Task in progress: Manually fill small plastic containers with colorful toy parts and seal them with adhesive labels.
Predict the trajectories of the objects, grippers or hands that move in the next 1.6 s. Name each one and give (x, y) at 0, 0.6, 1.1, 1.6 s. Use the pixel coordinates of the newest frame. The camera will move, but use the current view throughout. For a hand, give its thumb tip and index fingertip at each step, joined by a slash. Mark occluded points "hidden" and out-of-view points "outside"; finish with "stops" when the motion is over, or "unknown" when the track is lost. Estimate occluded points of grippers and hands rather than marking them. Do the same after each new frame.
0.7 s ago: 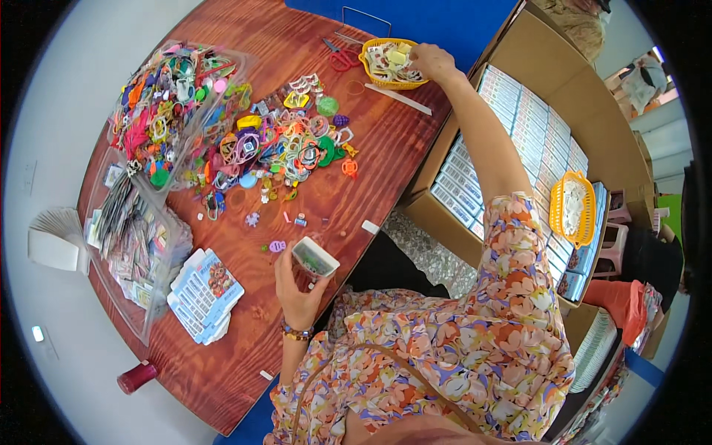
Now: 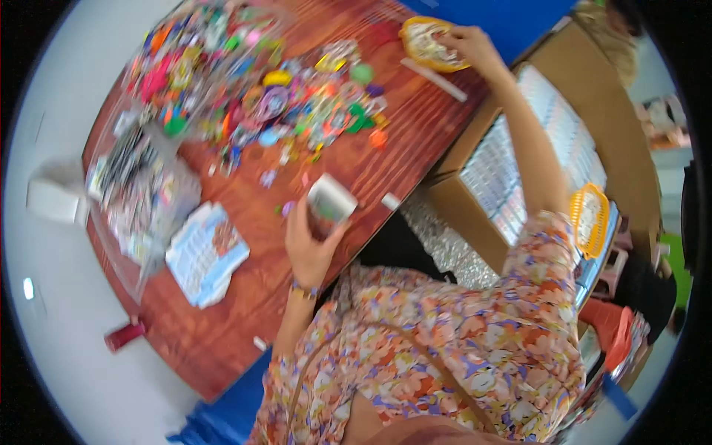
small blue and white printed carton: (329, 206) (323, 195) (320, 195) (329, 230)
left hand: (346, 224)/(309, 194) (343, 212)/(297, 185) (337, 212)/(291, 189) (320, 244)/(300, 213)
right hand: (435, 41)/(441, 46) (339, 185)/(343, 178) (332, 215)/(329, 190) (348, 216)/(339, 207)

